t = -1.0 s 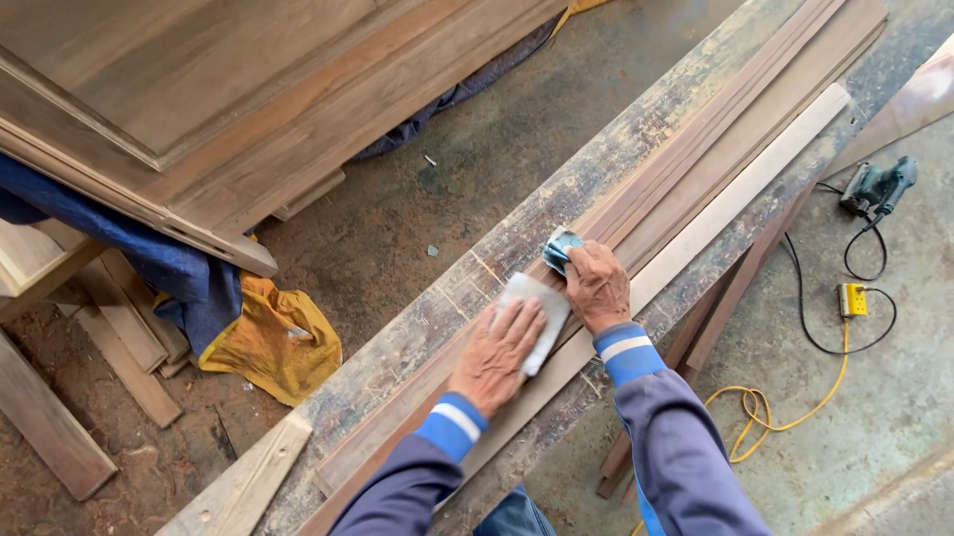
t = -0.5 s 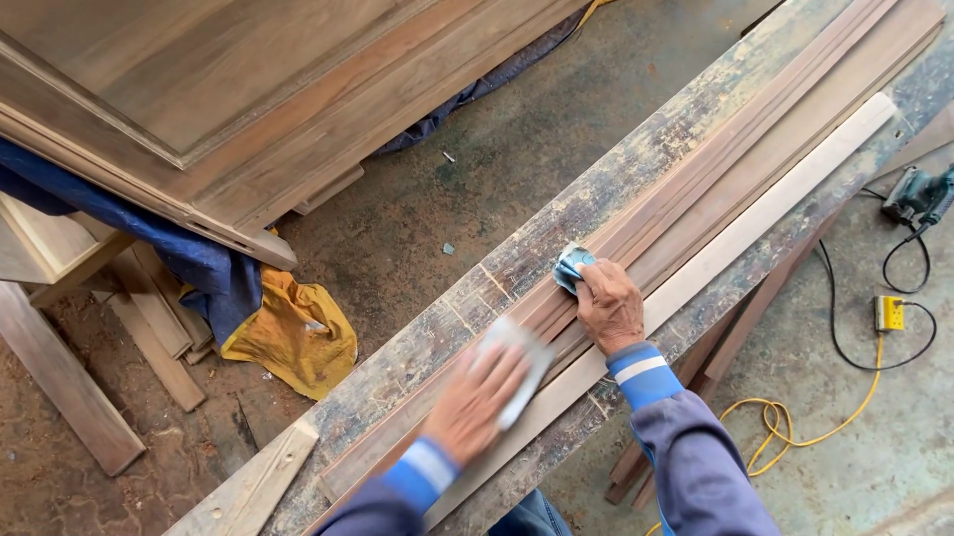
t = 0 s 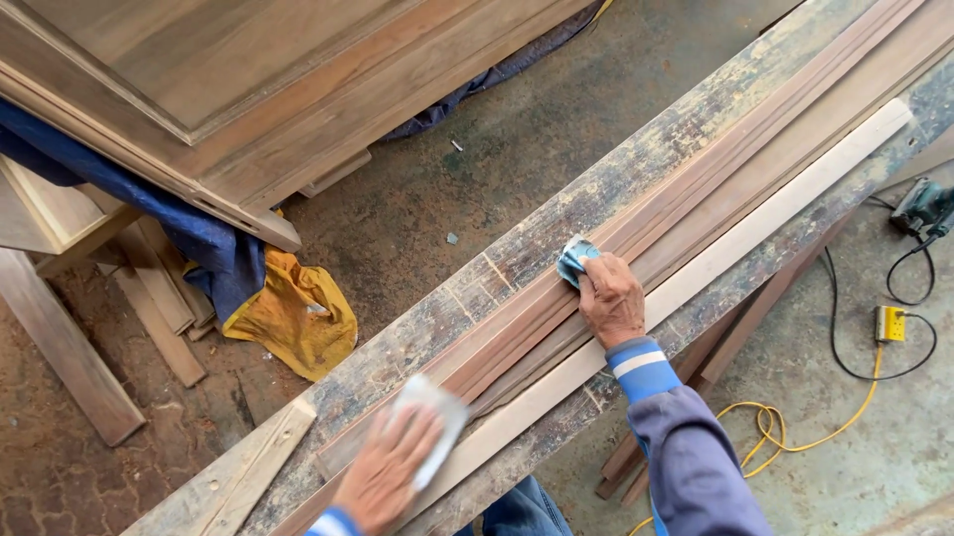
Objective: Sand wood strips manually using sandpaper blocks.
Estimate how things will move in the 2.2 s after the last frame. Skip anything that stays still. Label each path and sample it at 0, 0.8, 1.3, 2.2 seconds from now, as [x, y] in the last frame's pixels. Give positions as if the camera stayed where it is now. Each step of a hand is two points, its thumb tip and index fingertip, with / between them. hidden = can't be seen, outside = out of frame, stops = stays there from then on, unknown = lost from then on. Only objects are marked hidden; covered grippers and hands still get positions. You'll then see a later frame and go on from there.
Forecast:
white sandpaper block: [428, 426] [450, 414] [475, 393] [490, 380]
blue folded sandpaper: [578, 264] [625, 241] [622, 247] [675, 360]
left hand: [417, 457]/[441, 421] [441, 460]/[460, 411] [465, 429]/[492, 378] [470, 431]/[502, 382]
right hand: [582, 273]/[586, 269] [614, 248]/[619, 231] [617, 256]/[619, 233] [664, 346]/[652, 321]

